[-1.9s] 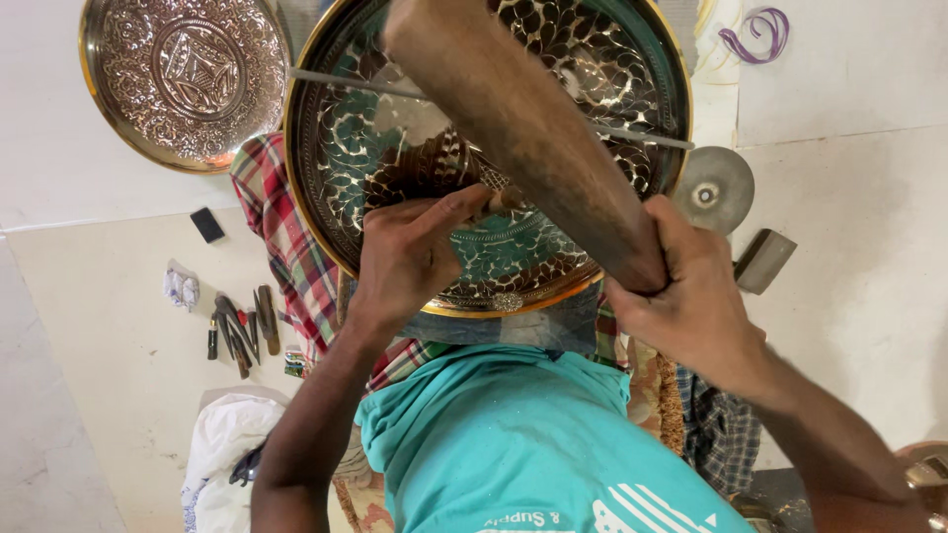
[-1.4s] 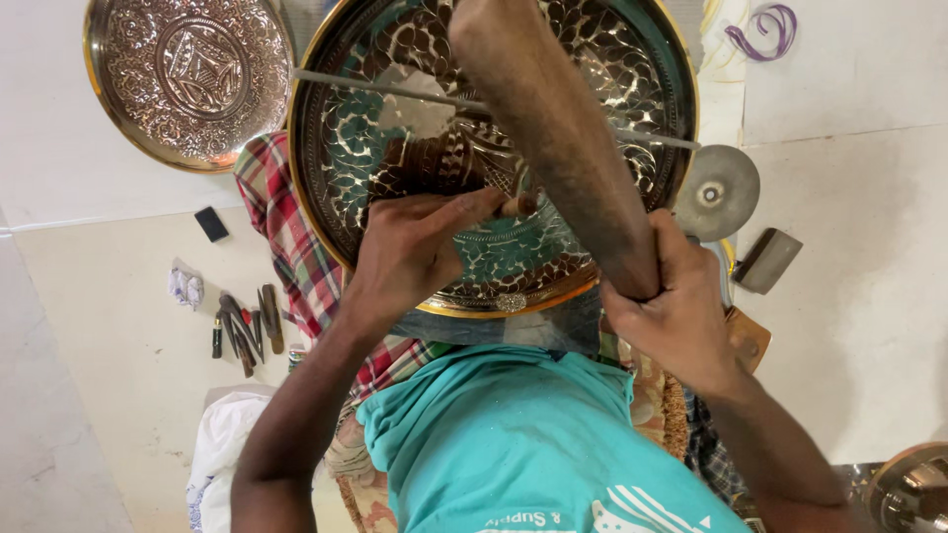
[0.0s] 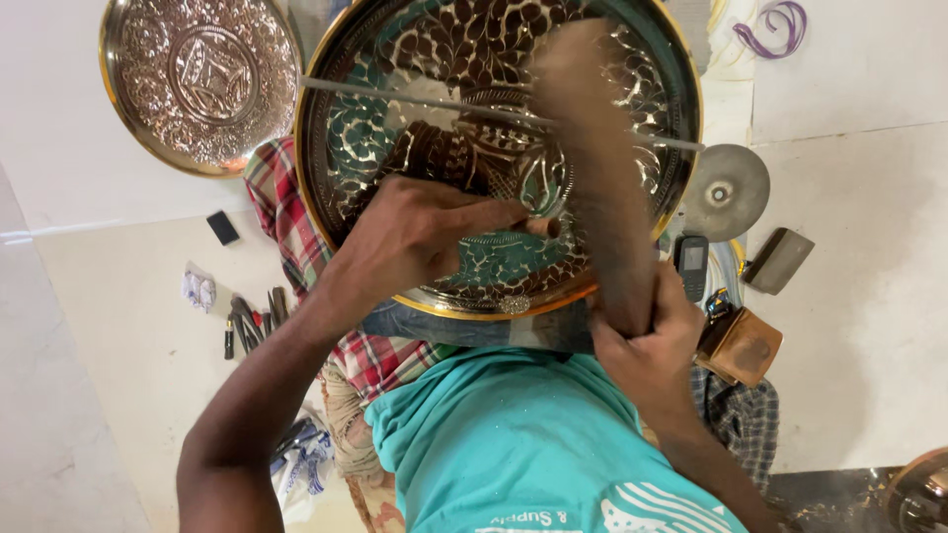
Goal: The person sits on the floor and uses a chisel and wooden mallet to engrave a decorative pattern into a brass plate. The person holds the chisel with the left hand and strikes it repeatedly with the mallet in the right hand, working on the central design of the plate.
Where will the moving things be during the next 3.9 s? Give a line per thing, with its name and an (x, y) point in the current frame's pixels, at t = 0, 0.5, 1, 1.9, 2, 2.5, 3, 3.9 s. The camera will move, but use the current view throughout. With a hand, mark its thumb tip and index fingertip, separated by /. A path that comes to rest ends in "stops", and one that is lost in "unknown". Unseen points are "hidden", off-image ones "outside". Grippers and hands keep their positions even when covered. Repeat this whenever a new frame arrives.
wooden mallet: (600, 178) (582, 196) (478, 148) (409, 171) (335, 108) (414, 169) (414, 163) (448, 82)
metal chisel: (530, 225) (477, 175) (453, 213) (449, 220) (449, 221) hidden hidden (461, 200)
left hand: (451, 236)/(525, 203) (446, 196)/(482, 166) (434, 211)/(445, 170) (430, 215)/(442, 202) (431, 215)/(445, 198) (432, 213)/(445, 187) (431, 222)/(451, 184) (430, 221)/(457, 184)
right hand: (596, 304)/(624, 271) (587, 316)/(612, 292) (581, 278)/(593, 228) (604, 236)/(599, 181) (575, 228)/(582, 161) (607, 229)/(608, 189) (611, 242)/(613, 187) (584, 238)/(602, 177)

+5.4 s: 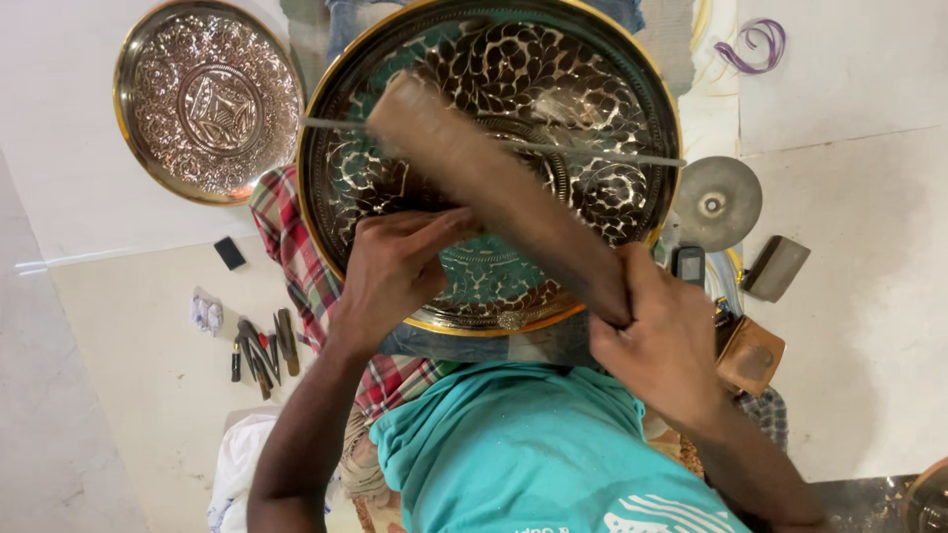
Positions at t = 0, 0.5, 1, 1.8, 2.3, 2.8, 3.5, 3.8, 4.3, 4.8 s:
wooden mallet: (504, 197) (603, 199) (684, 171) (500, 168) (508, 190) (572, 178) (708, 188) (670, 184) (579, 185) (731, 313)
metal chisel: hidden (503, 228) (469, 214) (477, 219) (475, 225) (495, 226) (510, 224) (518, 224) (521, 232) (217, 192)
left hand: (434, 260)/(480, 208) (433, 263)/(487, 220) (418, 231)/(466, 200) (418, 247)/(467, 199) (426, 254)/(472, 207) (427, 253)/(484, 208) (439, 233)/(510, 209) (437, 233)/(508, 203) (446, 230)/(521, 208) (264, 192)/(226, 164)
right hand: (596, 311)/(612, 266) (589, 315)/(616, 281) (593, 290)/(625, 280) (582, 298)/(592, 258) (580, 317)/(593, 273) (572, 306)/(597, 276) (573, 301)/(596, 289) (575, 290)/(604, 278) (568, 305)/(591, 281) (577, 321)/(590, 336)

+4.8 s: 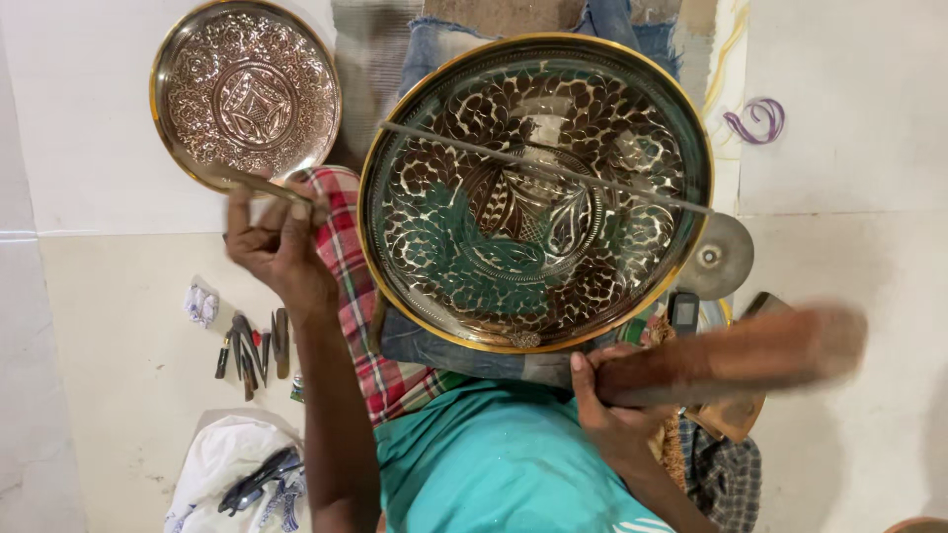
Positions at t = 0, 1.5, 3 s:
wooden mallet: (729, 360) (576, 220) (528, 161)
metal chisel: (264, 187) (504, 207) (504, 213)
left hand: (308, 192)/(277, 161) (456, 235)/(494, 187) (451, 247)/(500, 192)
right hand: (583, 353)/(595, 368) (576, 333)/(610, 299) (607, 273)/(619, 225)

